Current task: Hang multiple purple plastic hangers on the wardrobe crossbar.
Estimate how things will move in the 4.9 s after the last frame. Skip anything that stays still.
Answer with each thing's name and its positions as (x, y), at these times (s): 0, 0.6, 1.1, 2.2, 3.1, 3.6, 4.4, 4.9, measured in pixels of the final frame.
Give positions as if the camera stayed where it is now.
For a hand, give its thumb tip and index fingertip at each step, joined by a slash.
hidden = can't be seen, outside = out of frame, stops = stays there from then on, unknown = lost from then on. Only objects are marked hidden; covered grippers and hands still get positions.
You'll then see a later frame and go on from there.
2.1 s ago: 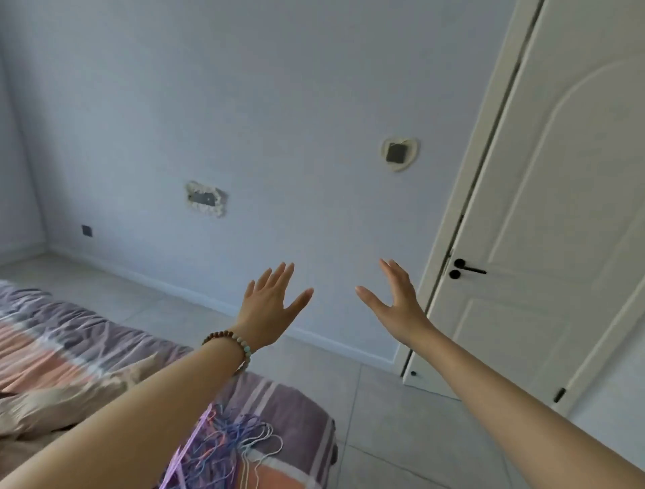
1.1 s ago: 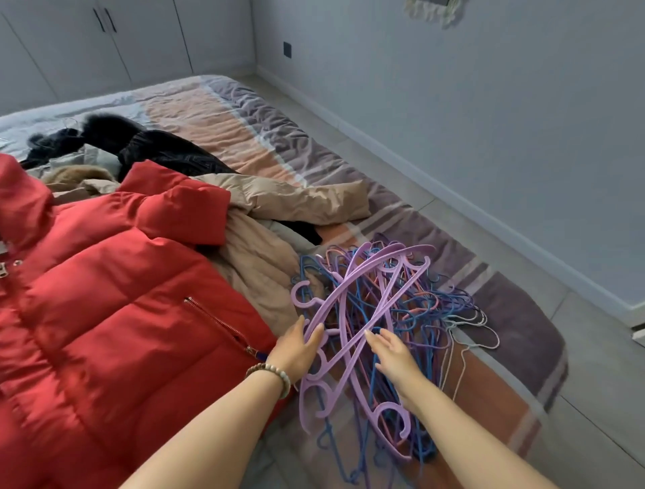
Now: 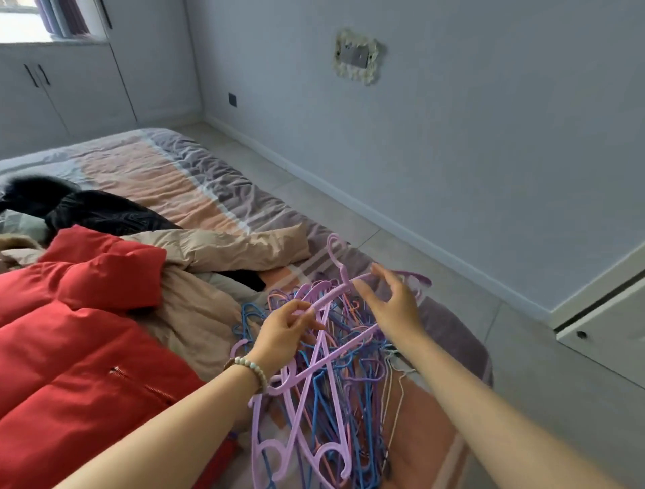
light purple plastic hanger: (338, 323) outside hidden hidden hidden hidden hidden hidden
left hand: (312, 309)/(316, 314) outside unknown
right hand: (355, 278)/(370, 261) outside unknown

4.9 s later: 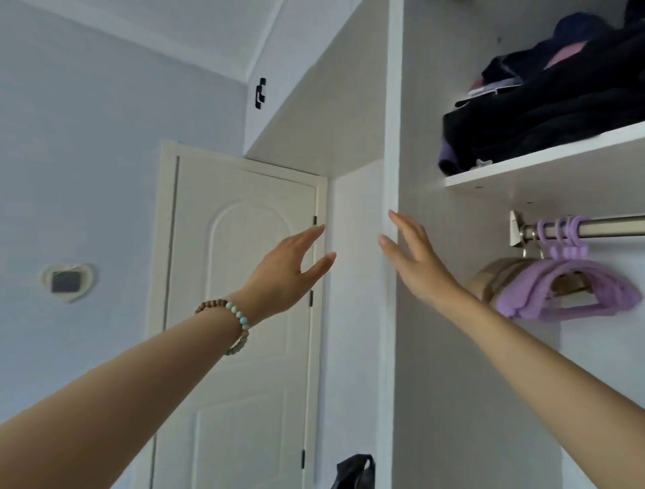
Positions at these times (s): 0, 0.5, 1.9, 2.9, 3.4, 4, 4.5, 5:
light purple plastic hanger: hidden hidden hidden outside outside (502, 267) (626, 270) (625, 274)
left hand: (335, 252)/(325, 221) outside unknown
right hand: (382, 234)/(390, 208) outside unknown

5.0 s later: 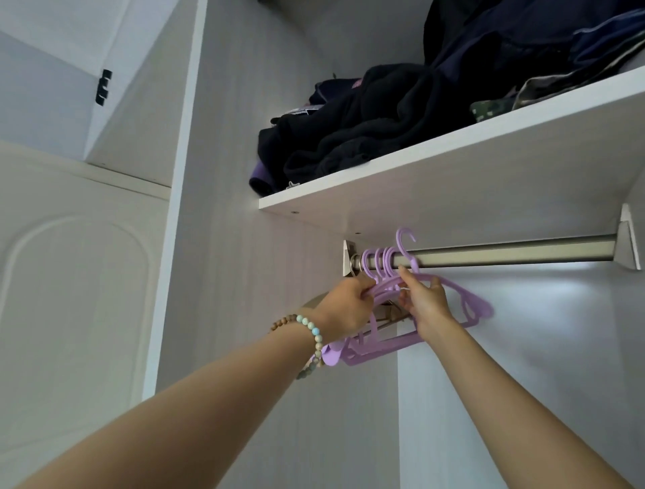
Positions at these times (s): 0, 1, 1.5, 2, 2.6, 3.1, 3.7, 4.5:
light purple plastic hanger: (413, 308) (392, 325) stops
left hand: (366, 293)/(377, 298) (326, 283)/(325, 269) outside unknown
right hand: (400, 268)/(424, 273) (359, 262)/(393, 252) (19, 271)/(118, 219) unknown

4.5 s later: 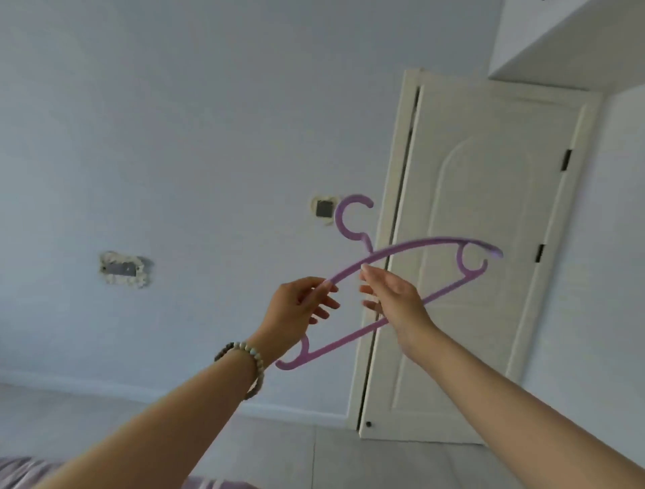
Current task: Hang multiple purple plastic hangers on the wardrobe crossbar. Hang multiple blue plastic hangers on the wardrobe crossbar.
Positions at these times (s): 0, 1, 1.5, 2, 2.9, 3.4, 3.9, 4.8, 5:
light purple plastic hanger: (388, 284) hidden hidden hidden outside outside stops
left hand: (329, 283)/(338, 292) outside unknown

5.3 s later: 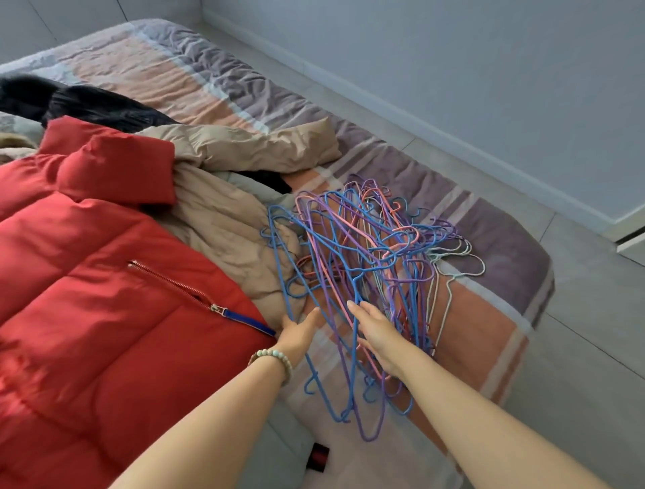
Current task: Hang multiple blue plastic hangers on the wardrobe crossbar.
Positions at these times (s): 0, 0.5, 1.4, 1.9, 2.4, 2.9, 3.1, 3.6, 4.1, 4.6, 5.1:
thin blue hanger: (321, 308) (354, 248) hidden hidden hidden hidden hidden hidden hidden hidden hidden
left hand: (318, 304)/(284, 313) (312, 253)/(313, 248) unknown
right hand: (346, 298)/(360, 298) (390, 248)/(386, 252) unknown

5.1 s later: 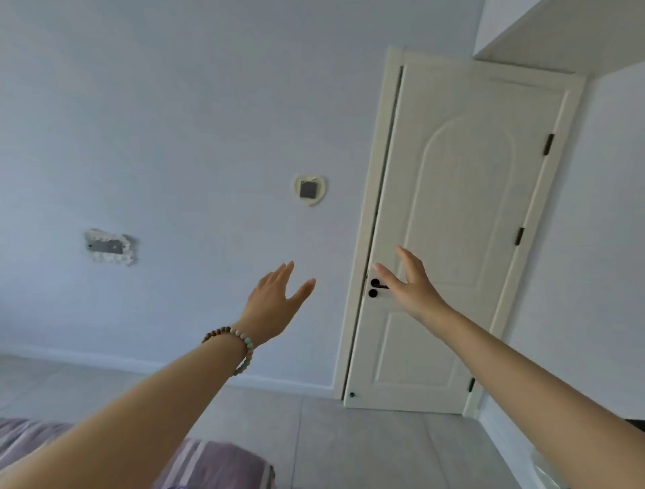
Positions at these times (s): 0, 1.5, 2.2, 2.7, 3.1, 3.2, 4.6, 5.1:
thin dark purple hanger: hidden outside outside (234, 347) (509, 253) (638, 236) hidden outside
left hand: (312, 280)/(290, 259) outside outside (163, 375)/(184, 394) (350, 249)/(361, 274) (424, 222)/(429, 254) outside outside
right hand: (373, 260)/(396, 241) outside outside (199, 352)/(212, 345) (406, 216)/(426, 208) (493, 188)/(522, 175) outside outside

